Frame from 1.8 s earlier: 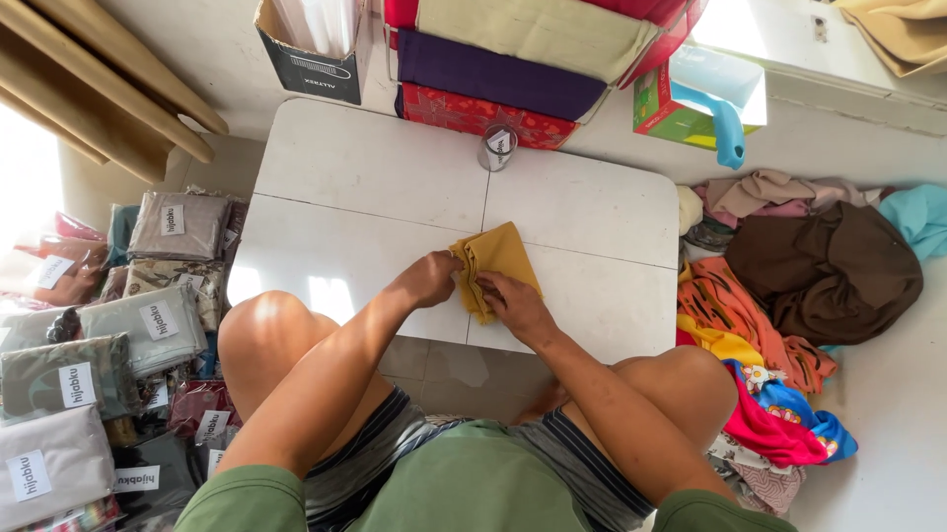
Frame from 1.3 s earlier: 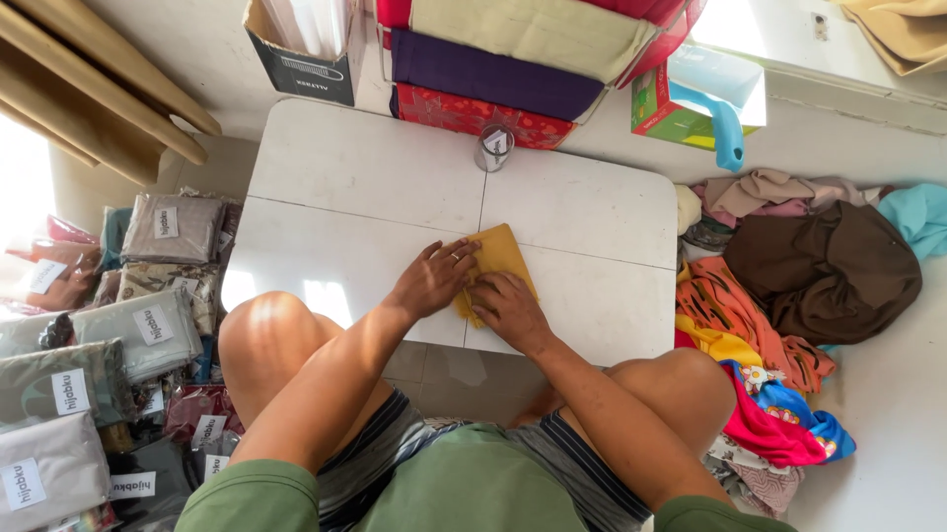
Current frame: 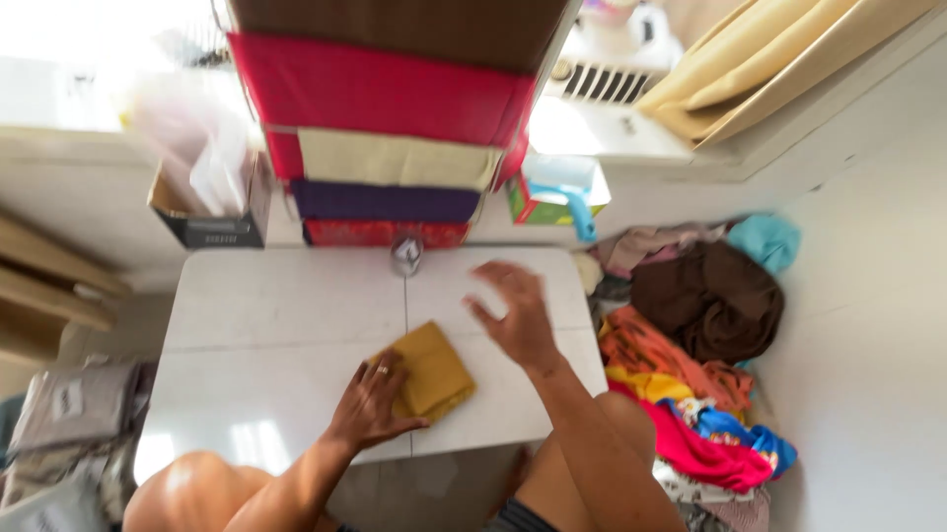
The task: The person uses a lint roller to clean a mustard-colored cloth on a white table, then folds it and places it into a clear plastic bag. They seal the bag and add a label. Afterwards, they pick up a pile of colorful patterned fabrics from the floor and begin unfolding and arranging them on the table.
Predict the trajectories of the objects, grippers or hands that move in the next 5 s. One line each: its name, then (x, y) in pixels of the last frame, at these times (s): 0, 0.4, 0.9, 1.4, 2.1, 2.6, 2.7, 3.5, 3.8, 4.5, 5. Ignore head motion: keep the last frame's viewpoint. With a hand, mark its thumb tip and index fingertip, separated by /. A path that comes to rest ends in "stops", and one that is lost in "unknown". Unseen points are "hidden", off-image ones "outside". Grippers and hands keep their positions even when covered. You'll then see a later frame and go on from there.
blue lint roller: (571, 199) (580, 187) (445, 367) (451, 382) (424, 333) (432, 352) (432, 355) (409, 361) (409, 357) (395, 375) (404, 375)
left hand: (428, 421)/(403, 373) (413, 398)/(400, 364) (408, 410)/(389, 374) (406, 411)/(385, 372) (403, 410)/(384, 376) (404, 408)/(384, 376) (404, 409)/(382, 376) (381, 408)/(382, 380) (380, 412)/(382, 383) (339, 378)/(351, 357) (359, 383)/(376, 357)
right hand: (466, 302)/(471, 275) (577, 213)/(604, 175) (463, 390)/(455, 368) (465, 386)/(462, 374) (443, 342)/(439, 328) (457, 364)/(449, 349) (455, 365)/(446, 352) (438, 338)/(416, 346) (438, 336)/(416, 341) (429, 354)/(404, 361) (446, 359)/(421, 358)

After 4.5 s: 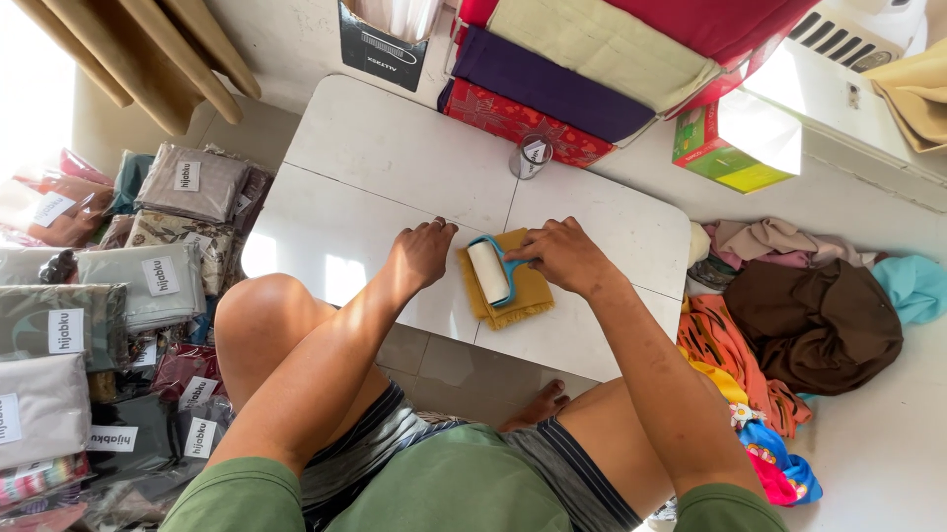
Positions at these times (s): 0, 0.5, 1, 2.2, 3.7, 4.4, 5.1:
mustard folded cloth: (507, 279) (507, 282) (518, 283) (517, 299) stops
blue lint roller: (494, 270) (504, 275) (507, 300) (789, 157) stops
clear plastic bag: hidden hidden hidden hidden (543, 141) (505, 308) (507, 243)
left hand: (432, 248)/(449, 233) (454, 262)/(477, 244) (466, 275)/(500, 252) (438, 86)/(436, 51) (513, 184)/(546, 190) (518, 245)/(548, 257) (461, 240)/(458, 227)
right hand: (534, 265)/(506, 260) (547, 277)/(523, 265) (547, 305)/(528, 290) (612, 249)/(635, 212) (565, 284)/(603, 184) (581, 296)/(545, 199) (535, 248)/(544, 194)

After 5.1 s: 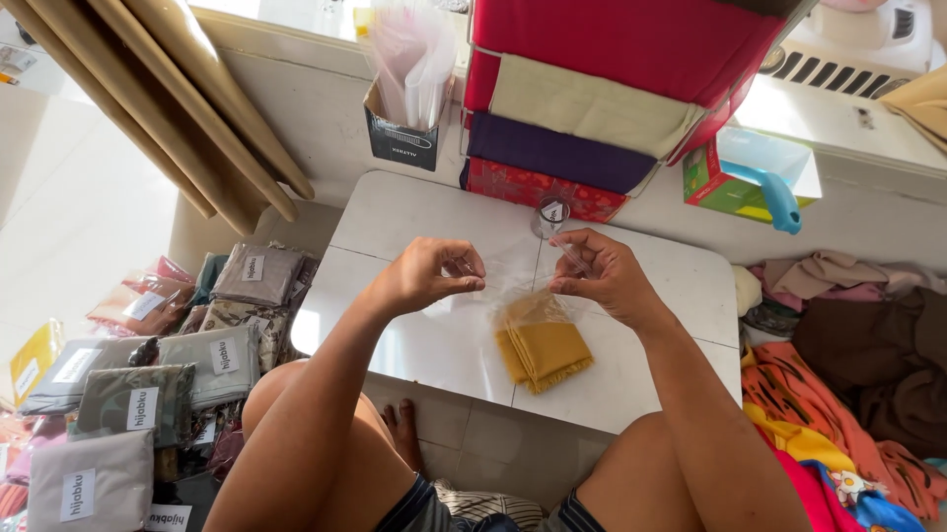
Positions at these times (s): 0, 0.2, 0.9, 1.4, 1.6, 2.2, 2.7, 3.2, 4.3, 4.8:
mustard folded cloth: (543, 343) (543, 343) (537, 340) (624, 356) (642, 354) (605, 323) (566, 290) (545, 306) (545, 292) (552, 312)
clear plastic bag: (521, 284) (507, 279) (478, 273) (491, 291) (474, 289) (460, 277) (460, 277) (460, 277) (353, 290) (415, 291)
left hand: (483, 287)/(480, 278) (478, 285)/(482, 253) (444, 252)/(445, 253) (505, 261)/(516, 245) (514, 287)/(506, 272) (579, 317)/(583, 301) (540, 296)/(537, 279) (514, 294)/(529, 279) (404, 305)/(406, 278) (462, 314)/(472, 291)
right hand: (550, 290)/(552, 244) (536, 290)/(538, 249) (555, 340)/(579, 303) (629, 349)/(647, 339) (650, 345)/(665, 335) (624, 311)/(623, 262) (593, 304)/(592, 274) (571, 305)/(574, 294) (539, 304)/(542, 272) (552, 331)/(546, 299)

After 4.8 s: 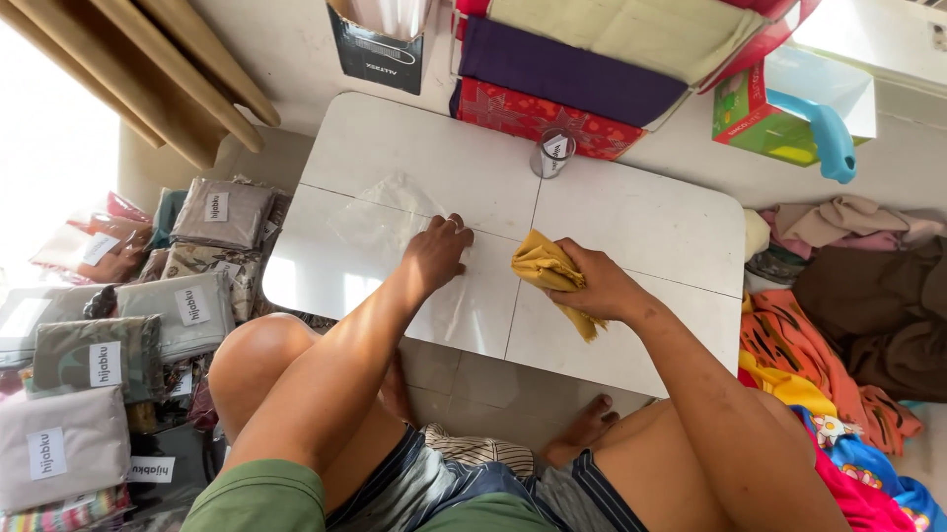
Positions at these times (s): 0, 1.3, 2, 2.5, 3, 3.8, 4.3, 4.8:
mustard folded cloth: (555, 278) (562, 285) (578, 292) (563, 282) (558, 254) (536, 252) (528, 241) (543, 246)
clear plastic bag: (402, 244) (456, 248) (477, 245) (470, 226) (476, 170) (455, 204) (470, 201) (505, 203)
left hand: (456, 269)/(467, 244) (494, 252)/(496, 252) (520, 245)/(523, 248) (534, 245)/(535, 245) (484, 217)/(480, 200) (529, 242)/(535, 231) (465, 195)/(526, 203) (519, 224)/(520, 198)
right hand: (554, 299)/(549, 261) (563, 301)/(554, 264) (561, 290)/(584, 285) (545, 290)/(555, 242) (549, 268)/(584, 196) (524, 277)/(563, 227) (508, 326)/(528, 240) (567, 280)/(571, 252)

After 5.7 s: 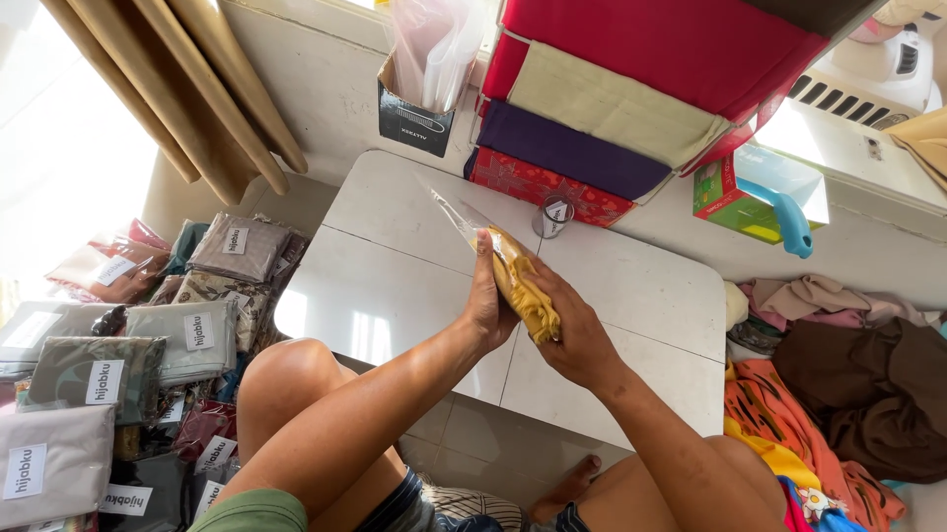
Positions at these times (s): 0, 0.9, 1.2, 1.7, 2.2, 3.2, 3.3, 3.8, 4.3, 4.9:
mustard folded cloth: (519, 284) (515, 273) (527, 258) (583, 304) (571, 305) (527, 284) (510, 289) (468, 279) (478, 285) (479, 286)
clear plastic bag: (496, 259) (507, 254) (519, 245) (583, 310) (571, 299) (546, 256) (533, 269) (493, 274) (503, 282) (505, 284)
left hand: (470, 235)/(519, 250) (512, 252)/(539, 264) (495, 228)/(536, 234) (561, 306)/(564, 243) (568, 274)/(567, 266) (521, 260)/(510, 267) (510, 262)/(497, 253) (499, 305)/(489, 261) (508, 318)/(508, 271) (505, 317)/(507, 273)
right hand: (529, 319)/(523, 273) (521, 313)/(525, 273) (532, 326)/(553, 255) (618, 317)/(616, 266) (622, 293)/(633, 290) (557, 285)/(561, 272) (549, 286)/(542, 289) (533, 333)/(540, 327) (570, 209)/(565, 204) (562, 211)/(560, 213)

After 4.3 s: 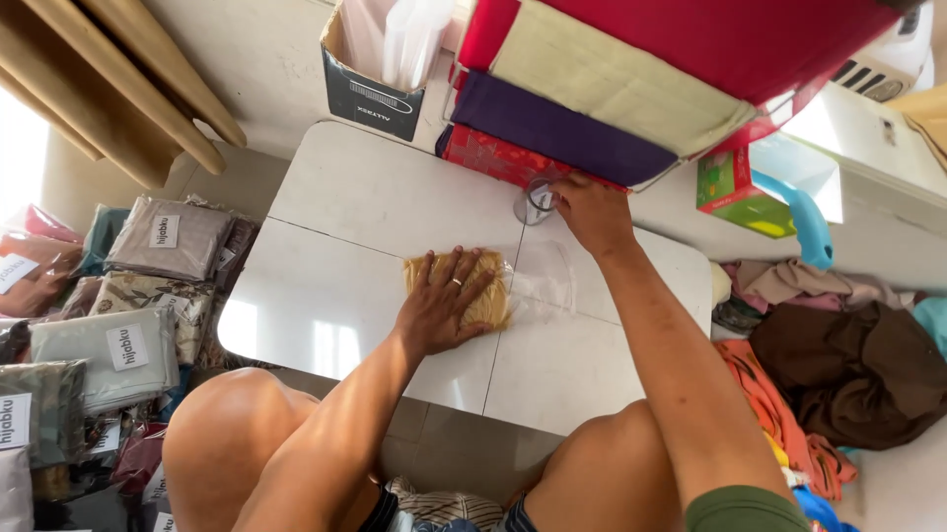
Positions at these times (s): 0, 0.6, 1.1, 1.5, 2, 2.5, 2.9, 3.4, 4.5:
mustard folded cloth: (457, 291) (458, 292) (462, 289) (447, 309) (454, 288) (446, 286) stops
clear plastic bag: (485, 288) (488, 289) (492, 289) (476, 305) (479, 287) (469, 283) (469, 287) (462, 288) (461, 283)
white hijabku label: hidden hidden (618, 234) (574, 265) (538, 276) (509, 277) (489, 282) (475, 288) (454, 287)
left hand: (492, 329)/(490, 274) (488, 328)/(490, 276) (506, 320)/(502, 262) (440, 303)/(433, 254) (419, 272)/(423, 247) (427, 288)/(426, 263) stops
right hand: (560, 202)/(554, 196) (550, 202)/(548, 204) (626, 235)/(621, 224) (578, 261)/(587, 252) (558, 235)/(545, 254) (517, 276)/(515, 258) (491, 290)/(494, 268) (482, 291)/(485, 271) (467, 291)/(479, 264)

